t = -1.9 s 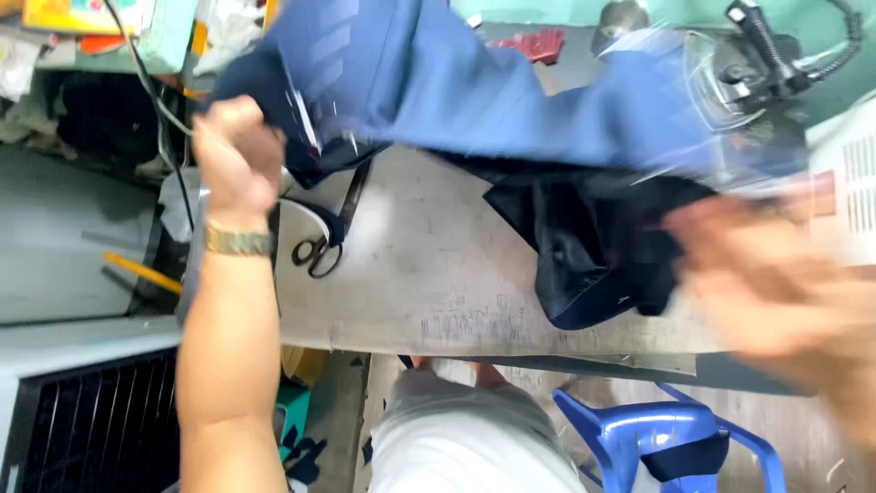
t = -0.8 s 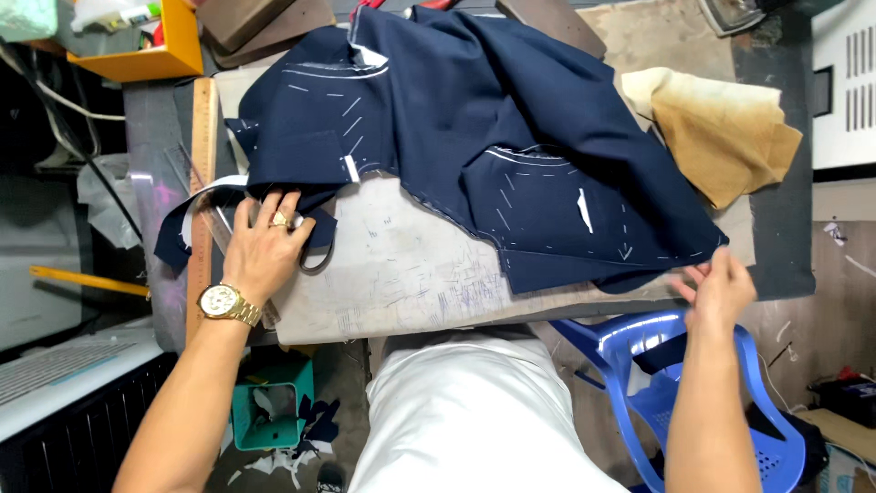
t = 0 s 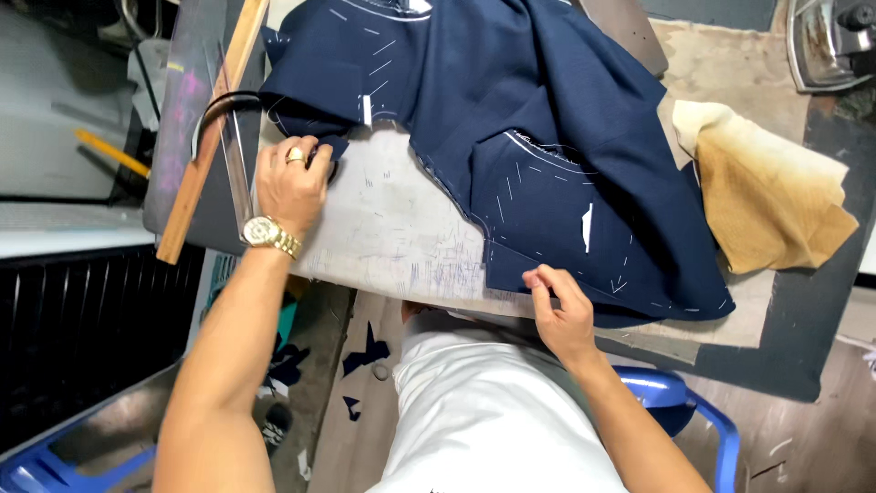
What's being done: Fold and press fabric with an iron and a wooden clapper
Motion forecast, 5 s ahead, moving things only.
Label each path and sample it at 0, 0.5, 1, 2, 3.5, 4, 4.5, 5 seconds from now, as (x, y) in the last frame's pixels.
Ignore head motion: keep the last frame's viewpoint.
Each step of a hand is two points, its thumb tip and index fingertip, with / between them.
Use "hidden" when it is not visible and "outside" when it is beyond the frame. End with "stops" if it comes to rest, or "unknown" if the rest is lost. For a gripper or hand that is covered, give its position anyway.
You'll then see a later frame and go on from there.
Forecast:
navy jacket with white basting stitches: (506, 137) (506, 137) (506, 137) (506, 137) (545, 169) (528, 183) (532, 190) (536, 180)
navy and white collar piece: (235, 101) (434, 270) (382, 275) (408, 260) (417, 176) (409, 175) (435, 174) (440, 179)
left hand: (323, 152)/(328, 148) (452, 378)/(460, 373) (273, 254)/(286, 242) (401, 280)/(404, 275) (459, 247)/(464, 249) (467, 261)/(473, 262) (485, 254)/(496, 254) (486, 257)/(491, 258)
right hand: (534, 277)/(531, 268) (445, 295)/(446, 302) (471, 239)/(458, 249) (423, 266)/(425, 249) (505, 272)/(507, 261) (478, 243)/(487, 246) (505, 282)/(504, 278) (511, 261)/(504, 265)

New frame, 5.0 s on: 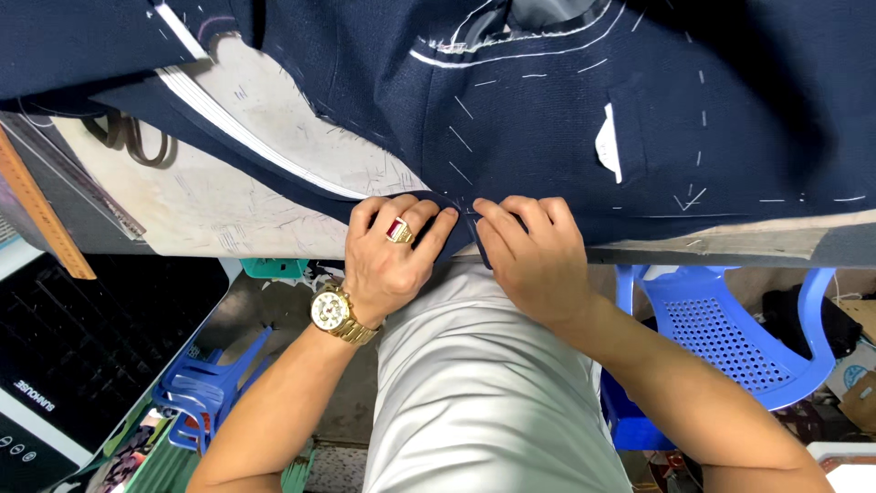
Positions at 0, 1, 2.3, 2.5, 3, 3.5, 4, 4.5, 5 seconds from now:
navy jacket with white basting stitches: (479, 89) (496, 59) outside outside outside (285, 13) outside outside outside
navy and white collar piece: (267, 162) (269, 149) (273, 134) (276, 130) (271, 134) (396, 216) (426, 273) (333, 199) (458, 247)
left hand: (439, 225)/(454, 213) (443, 221)/(454, 215) (446, 215)/(457, 205) (448, 214)/(458, 204) (448, 212)/(456, 203) (602, 185)/(602, 202) (238, 155)/(247, 131) (320, 190)/(341, 209) (325, 139)/(341, 175)
right hand: (485, 218)/(478, 221) (497, 233)/(482, 230) (509, 217)/(491, 221) (506, 214)/(489, 219) (506, 217)/(487, 220) (652, 209)/(675, 153) (317, 178)/(307, 159) (341, 226)/(346, 197) (365, 112)/(370, 90)

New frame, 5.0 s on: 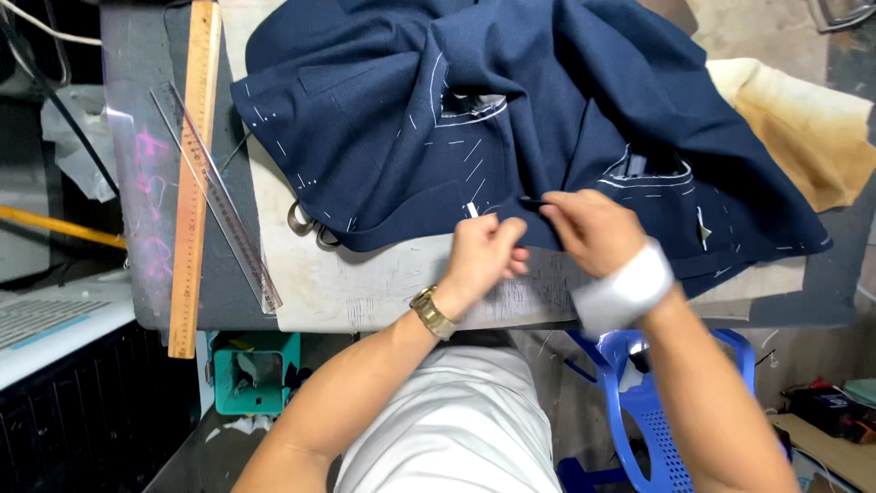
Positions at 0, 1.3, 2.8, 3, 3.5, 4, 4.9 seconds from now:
navy jacket with white basting stitches: (520, 130) (499, 153) (432, 162) (429, 163) (434, 166) (436, 168) (442, 176)
navy and white collar piece: (602, 281) (563, 232) (537, 224) stops
left hand: (524, 222)/(520, 245) (430, 261)/(429, 267) (423, 262)/(426, 265) (422, 259)/(426, 263) (424, 261)/(427, 264) (421, 260)/(427, 263) (421, 253)/(427, 260)
right hand: (549, 210)/(546, 201) (489, 246)/(481, 244) (453, 274)/(457, 277) stops

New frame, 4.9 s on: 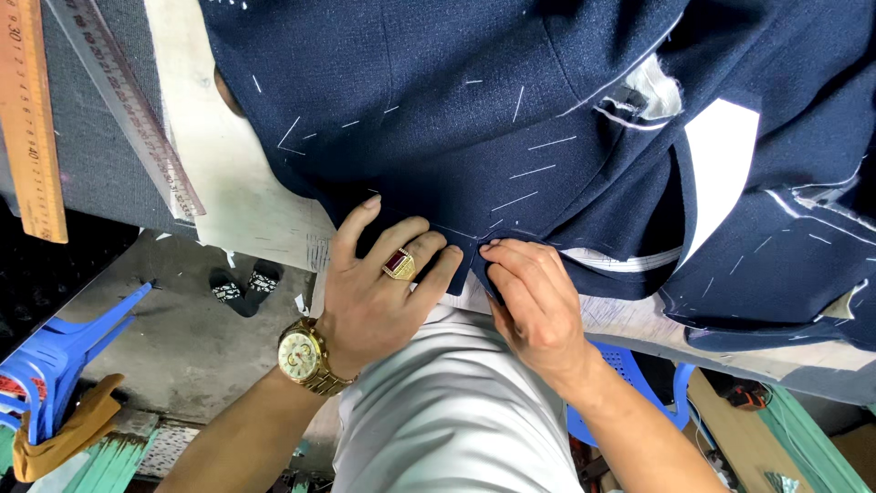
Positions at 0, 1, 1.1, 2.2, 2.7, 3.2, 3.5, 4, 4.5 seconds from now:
navy jacket with white basting stitches: (547, 123) (548, 124) (549, 125) (622, 153) (755, 86) stops
navy and white collar piece: (664, 257) (661, 253) (662, 255) (660, 282) (690, 425) (764, 458) outside outside outside
left hand: (451, 247)/(456, 256) (448, 246)/(453, 253) (447, 243)/(454, 253) (440, 238)/(444, 248) (612, 462)/(611, 419) outside outside unknown
right hand: (487, 274)/(488, 273) (485, 269)/(487, 276) (485, 268)/(487, 275) (488, 262)/(492, 266) (637, 414)/(668, 395) (756, 346)/(754, 305) (668, 364)/(680, 279) outside outside

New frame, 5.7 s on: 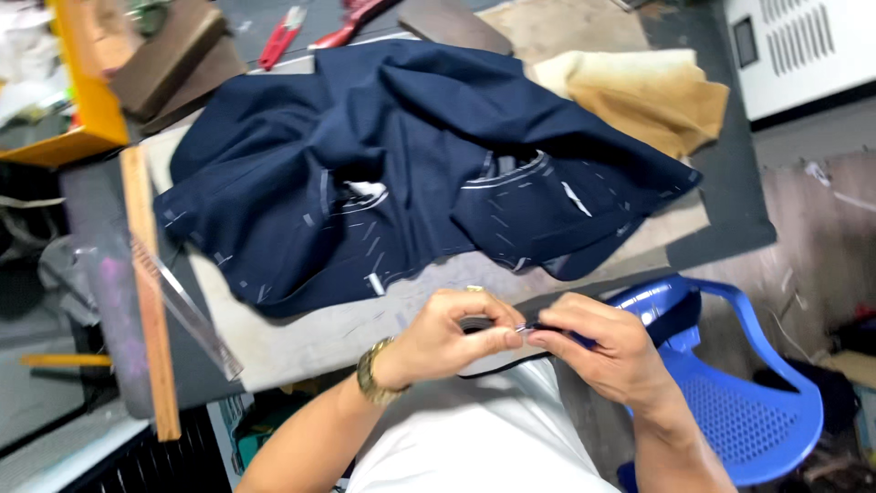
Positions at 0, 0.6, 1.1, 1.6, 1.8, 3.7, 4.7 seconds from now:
navy jacket with white basting stitches: (411, 171) (386, 144) (178, 182) (213, 207) stops
navy and white collar piece: (513, 349) (615, 280) (502, 294) (496, 280) (481, 246) (404, 239) (403, 231)
steam iron with black handle: hidden hidden hidden hidden hidden outside (505, 227)
left hand: (517, 330)/(512, 334) (304, 105)/(314, 85) (97, 155)/(83, 116) (478, 291)/(485, 252) (479, 245)/(491, 230) (481, 247)/(481, 232) (379, 248)/(375, 225)
right hand: (533, 338)/(541, 325) (673, 292)/(661, 282) (587, 271)/(577, 268) (543, 251)/(512, 258) (515, 245)/(511, 219) outside/(721, 14) (479, 247)/(511, 231)

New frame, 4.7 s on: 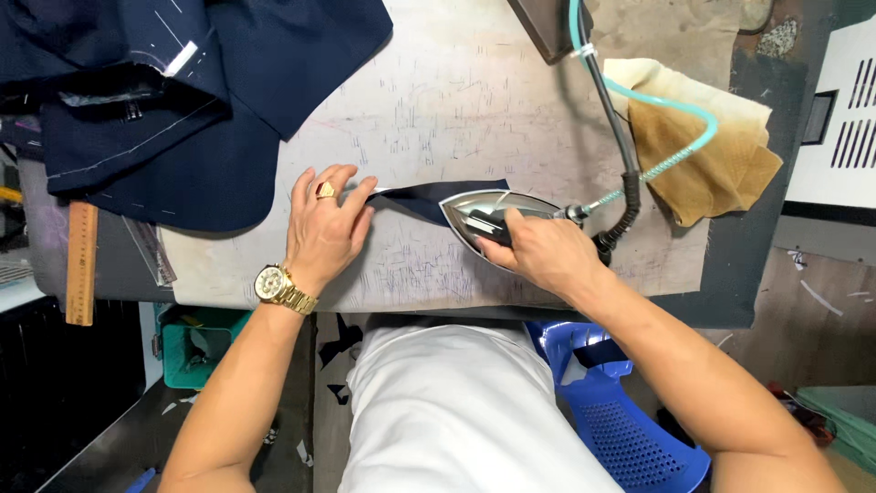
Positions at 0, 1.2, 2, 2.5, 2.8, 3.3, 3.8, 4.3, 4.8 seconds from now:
navy and white collar piece: (404, 196) (412, 199) (428, 224) (417, 226) (405, 233) (405, 229) (406, 227) (398, 220) (397, 213)
steam iron with black handle: (513, 230) (576, 233) (642, 158) (632, 154) (632, 154) (632, 154) (565, 190) (463, 208) (463, 195)
left hand: (371, 205)/(375, 180) (380, 221)/(379, 174) (442, 247)/(418, 252) (410, 218)/(394, 243) (397, 228)/(377, 246) (390, 191)/(375, 200) (394, 186)/(375, 202) (385, 171)/(370, 174) (377, 148)/(367, 154)
right hand: (480, 245)/(519, 238) (551, 236)/(590, 230) (587, 171)/(618, 123) (493, 59)/(501, 21) (450, 276)/(449, 262) (488, 225)/(485, 210) (551, 191)/(562, 176) (431, 243)/(451, 216) (428, 240)/(448, 214)

